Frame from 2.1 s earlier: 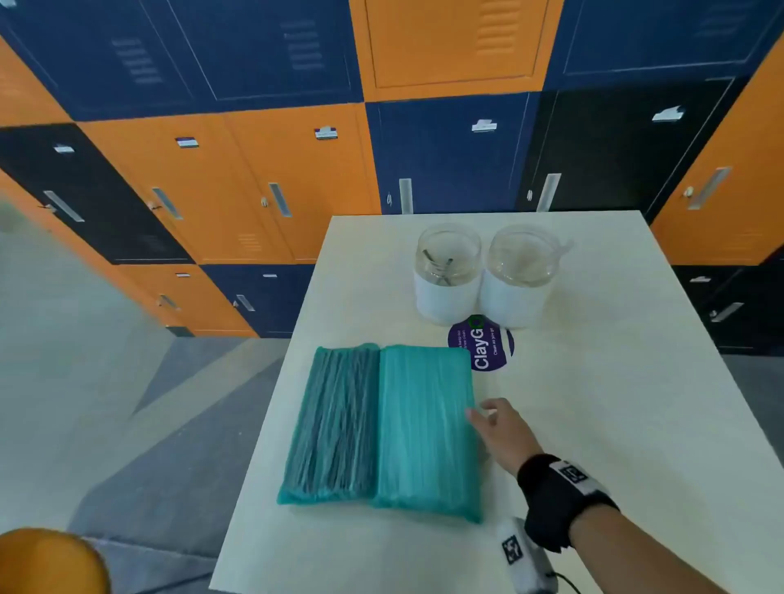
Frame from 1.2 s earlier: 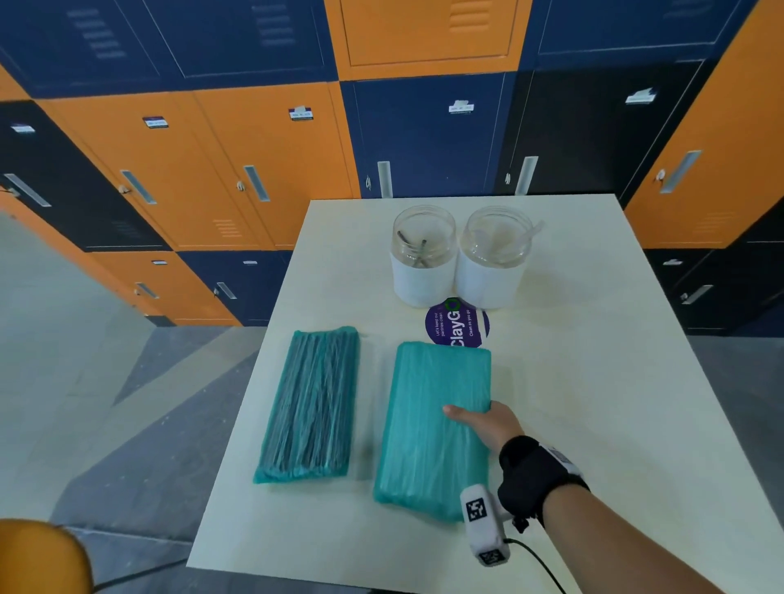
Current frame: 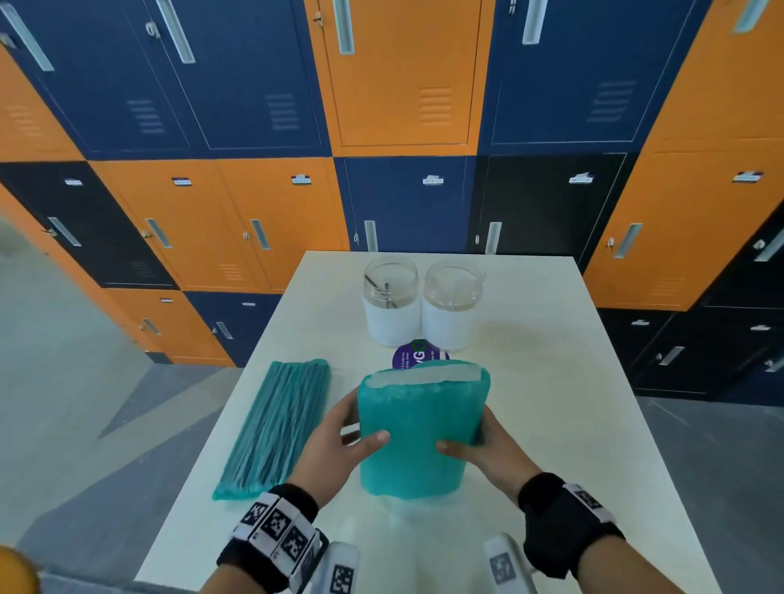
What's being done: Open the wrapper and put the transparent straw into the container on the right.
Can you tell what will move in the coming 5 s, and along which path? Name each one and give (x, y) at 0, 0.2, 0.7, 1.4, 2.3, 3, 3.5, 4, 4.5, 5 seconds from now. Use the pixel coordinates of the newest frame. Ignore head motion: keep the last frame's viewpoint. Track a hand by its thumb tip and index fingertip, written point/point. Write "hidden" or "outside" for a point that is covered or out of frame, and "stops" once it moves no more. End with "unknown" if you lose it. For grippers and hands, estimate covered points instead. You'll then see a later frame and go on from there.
teal pack of transparent straws: (420, 429) (400, 413) (376, 411) (372, 411) (359, 411) (371, 409) (383, 407) (391, 437) (386, 426) (383, 427)
white tape strip: (424, 375) (411, 357) (411, 361) (412, 369) (444, 344) (405, 395) hidden hidden hidden hidden
left hand: (386, 434)/(374, 386) (376, 422)/(364, 393) (374, 432)/(362, 396) (365, 441)/(352, 410) (354, 401)/(338, 379) (359, 372)/(344, 361) (364, 369)/(359, 358) (373, 427)/(377, 386) (373, 441)/(369, 402) (367, 444)/(352, 386)
right hand: (437, 445)/(447, 400) (436, 412)/(452, 379) (396, 384)/(384, 373) (429, 357)/(426, 360) (460, 338)/(459, 342) (389, 400)/(390, 398) (380, 412)/(398, 381) (438, 414)/(409, 384) (416, 371)/(422, 345) (401, 356)/(407, 356)

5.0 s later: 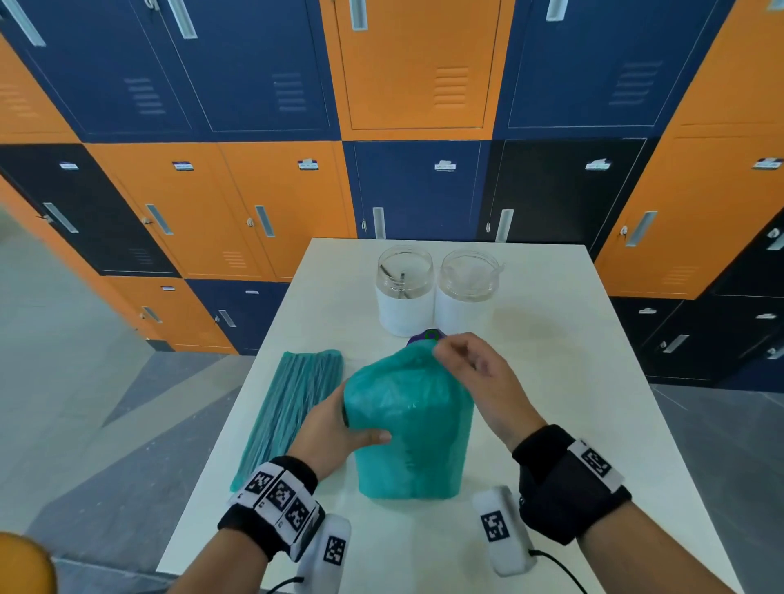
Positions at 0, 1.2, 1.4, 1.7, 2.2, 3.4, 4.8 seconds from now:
teal pack of transparent straws: (410, 423) (405, 390) (401, 388) (391, 386) (397, 398) (393, 398) (397, 415)
left hand: (392, 438)/(375, 380) (348, 337)/(371, 330) (355, 337)/(383, 326) (359, 335)/(373, 317) (346, 401)/(382, 356) (376, 438)/(363, 363) (392, 446)/(372, 383)
right hand: (431, 351)/(434, 350) (451, 343)/(436, 306) (443, 344)/(417, 326) (409, 360)/(430, 388) (450, 396)/(409, 352) (426, 430)/(417, 369) (413, 412)/(422, 378)

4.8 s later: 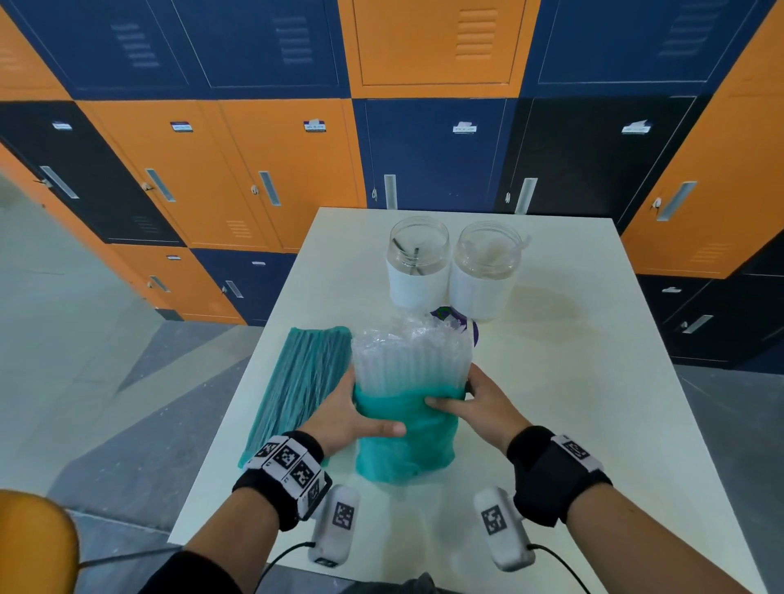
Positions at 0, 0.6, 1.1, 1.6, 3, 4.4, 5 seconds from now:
teal pack of transparent straws: (409, 399) (395, 413) (394, 392) (399, 393) (400, 400) (407, 404) (402, 397)
clear jar with white label: (484, 271) (484, 271) (488, 258) (517, 356) (537, 390) stops
single transparent straw: (521, 246) (521, 246) hidden hidden (525, 325) (517, 334) (517, 334)
left hand: (404, 433)/(383, 365) (394, 410)/(376, 393) (397, 401)/(371, 374) (397, 421)/(379, 376) (398, 435)/(382, 391) (410, 418)/(377, 368) (408, 407)/(379, 363)
right hand: (426, 397)/(436, 362) (451, 352)/(452, 340) (497, 270)/(497, 267) (518, 374)/(518, 368) (506, 326)/(518, 315) (445, 386)/(466, 379) (453, 387)/(456, 382)

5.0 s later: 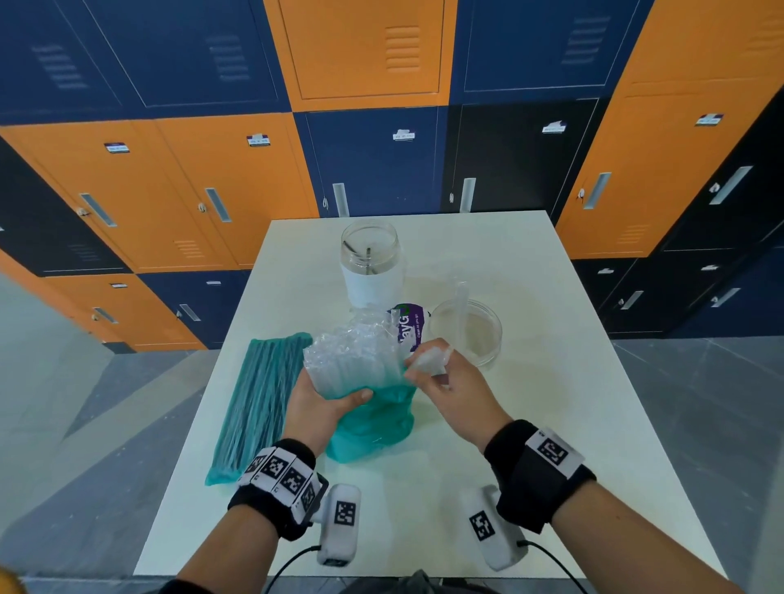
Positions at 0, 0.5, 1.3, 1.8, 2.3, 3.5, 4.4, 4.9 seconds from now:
bunch of transparent straws: (425, 364) (462, 302) (455, 311) (461, 302) (461, 302) hidden hidden hidden
bunch of transparent straws: hidden hidden hidden hidden (428, 329) (466, 314) hidden hidden
left hand: (370, 397)/(339, 359) (379, 388)/(344, 353) (379, 383)/(342, 350) (378, 384)/(343, 350) (377, 385)/(343, 351) (381, 393)/(347, 357) stops
right hand: (408, 370)/(411, 365) (456, 270)/(454, 278) (444, 319)/(461, 315) (452, 325)/(457, 292) (418, 333)/(422, 333) (462, 317)/(476, 312) (401, 369)/(406, 329) (422, 348)/(423, 346)

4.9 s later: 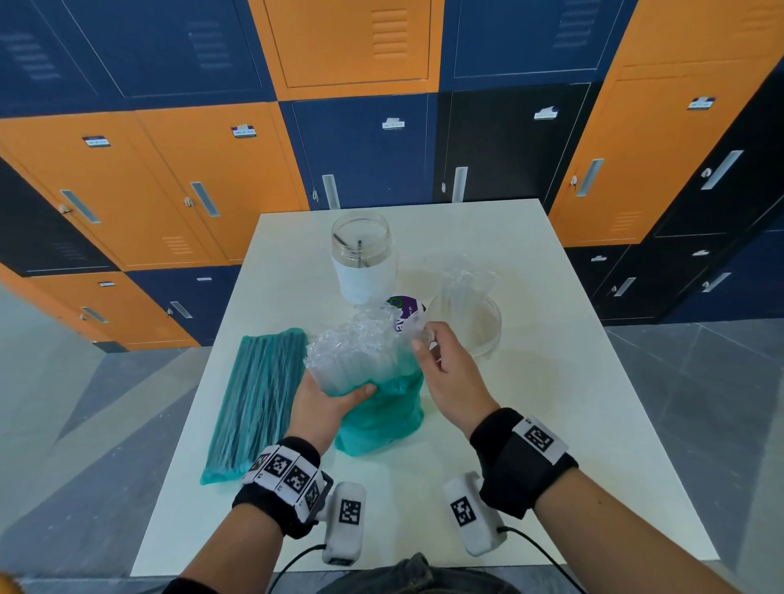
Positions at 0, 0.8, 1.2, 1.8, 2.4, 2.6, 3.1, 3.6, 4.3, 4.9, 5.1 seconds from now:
bunch of transparent straws: (416, 331) (491, 259) (469, 310) hidden hidden hidden hidden hidden hidden hidden hidden
bunch of transparent straws: hidden hidden hidden hidden (422, 349) (421, 349) (465, 279) (461, 301) hidden hidden hidden
right hand: (416, 342)/(416, 340) (505, 222)/(501, 220) (468, 305)/(471, 288) (425, 343)/(414, 321) (392, 357)/(403, 342) (400, 364)/(403, 347) (484, 236)/(480, 234) (453, 276)/(464, 286) (485, 297)/(496, 278) (492, 272)/(493, 259) (488, 286)/(486, 269)

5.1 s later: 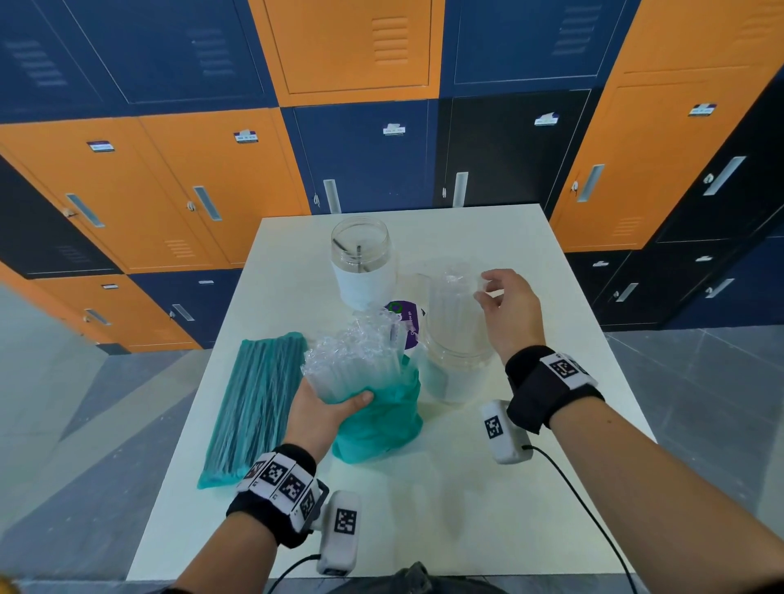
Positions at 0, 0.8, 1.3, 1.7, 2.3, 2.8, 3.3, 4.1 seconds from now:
bunch of transparent straws: hidden (409, 346) (465, 291) (473, 302) hidden hidden hidden hidden
bunch of transparent straws: hidden hidden hidden hidden hidden hidden (429, 338) (503, 266)
right hand: (486, 292)/(485, 275) (398, 352)/(397, 343) (493, 229)/(485, 235) (468, 261)/(474, 279) (445, 323)/(448, 300) (385, 370)/(402, 365) (419, 315)/(421, 323) (523, 224)/(514, 232)

